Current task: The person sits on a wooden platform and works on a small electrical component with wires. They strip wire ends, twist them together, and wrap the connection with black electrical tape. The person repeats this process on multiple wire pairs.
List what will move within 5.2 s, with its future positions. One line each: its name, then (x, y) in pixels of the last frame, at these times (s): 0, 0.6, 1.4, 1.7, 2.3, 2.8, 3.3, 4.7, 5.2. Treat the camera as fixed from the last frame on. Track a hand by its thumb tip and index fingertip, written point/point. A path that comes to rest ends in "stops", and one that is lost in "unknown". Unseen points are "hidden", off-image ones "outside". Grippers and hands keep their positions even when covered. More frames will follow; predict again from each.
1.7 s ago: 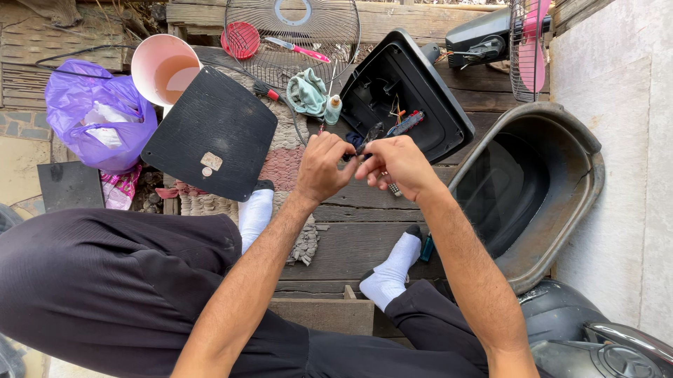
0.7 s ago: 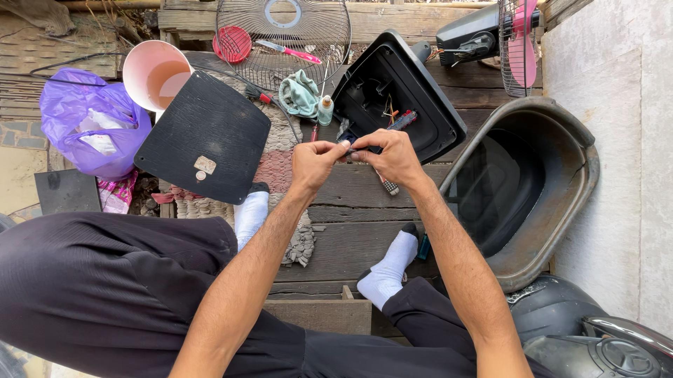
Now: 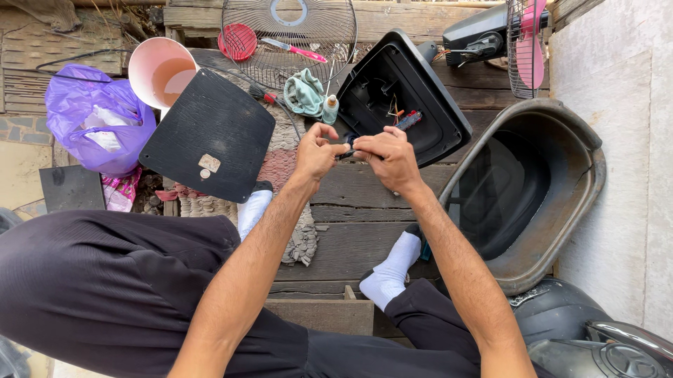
left hand: (347, 145)/(336, 139) (331, 124)/(326, 126) (353, 152)/(348, 151) (351, 149)/(353, 155) (345, 141)/(348, 154) (350, 151)/(349, 152) (346, 151)/(352, 160) (350, 151)/(344, 147) (349, 140)/(342, 138)
right hand: (356, 153)/(355, 147) (357, 150)/(359, 147) (360, 143)/(364, 143) (359, 144)/(364, 143) (359, 150)/(354, 143) (365, 134)/(354, 128) (352, 145)/(353, 138) (352, 146)/(358, 146) (355, 145)/(361, 148)

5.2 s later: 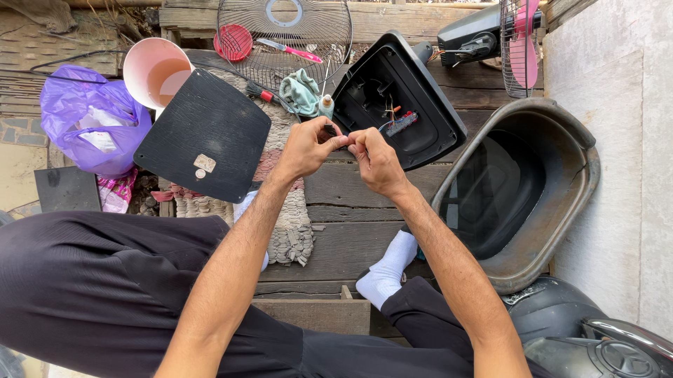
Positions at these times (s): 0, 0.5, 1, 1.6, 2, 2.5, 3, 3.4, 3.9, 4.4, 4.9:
black electrical cord with spliced wires: (347, 142) (345, 144) (342, 142) (347, 128) (347, 131) (348, 129) (356, 122) (355, 121) (354, 127) (354, 130) (352, 133)
left hand: (345, 139)/(338, 137) (343, 139)/(329, 123) (334, 121)/(325, 111) (361, 161)/(353, 154) (349, 141)/(350, 134) (347, 141)/(345, 136) (338, 148)/(343, 139) (345, 150)/(340, 135) (332, 152)/(332, 144) (350, 152)/(342, 147) (338, 144)/(336, 149)
right hand: (351, 144)/(357, 147) (355, 142)/(353, 133) (344, 149)/(344, 137) (357, 133)/(356, 125) (358, 137)/(354, 130) (357, 131)/(354, 129) (369, 128)/(362, 129) (367, 128)/(362, 128) (363, 129)/(362, 128) (362, 135)/(359, 139) (363, 134)/(362, 134)

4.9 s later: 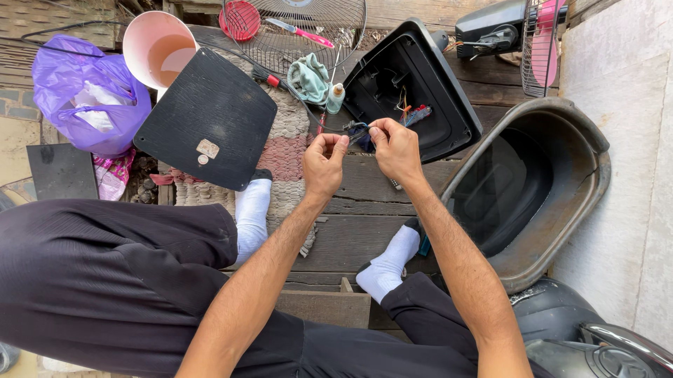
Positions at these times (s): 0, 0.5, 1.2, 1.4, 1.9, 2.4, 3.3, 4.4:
black electrical cord with spliced wires: (361, 126) (359, 127) (356, 132) (357, 140) (355, 137) (356, 143) (352, 132) (354, 112)
left hand: (346, 137)/(344, 142) (348, 142)/(349, 150) (345, 114)/(350, 122) (331, 82)/(331, 97) (357, 134)/(350, 135) (354, 140)/(346, 146) (356, 124)/(335, 101) (358, 121)/(360, 117)
right hand: (372, 128)/(371, 128) (369, 127)/(369, 123) (366, 141)/(360, 134) (362, 144)/(361, 138) (361, 146)/(360, 140) (362, 148)/(361, 141) (357, 136)/(358, 125) (369, 115)/(369, 108)

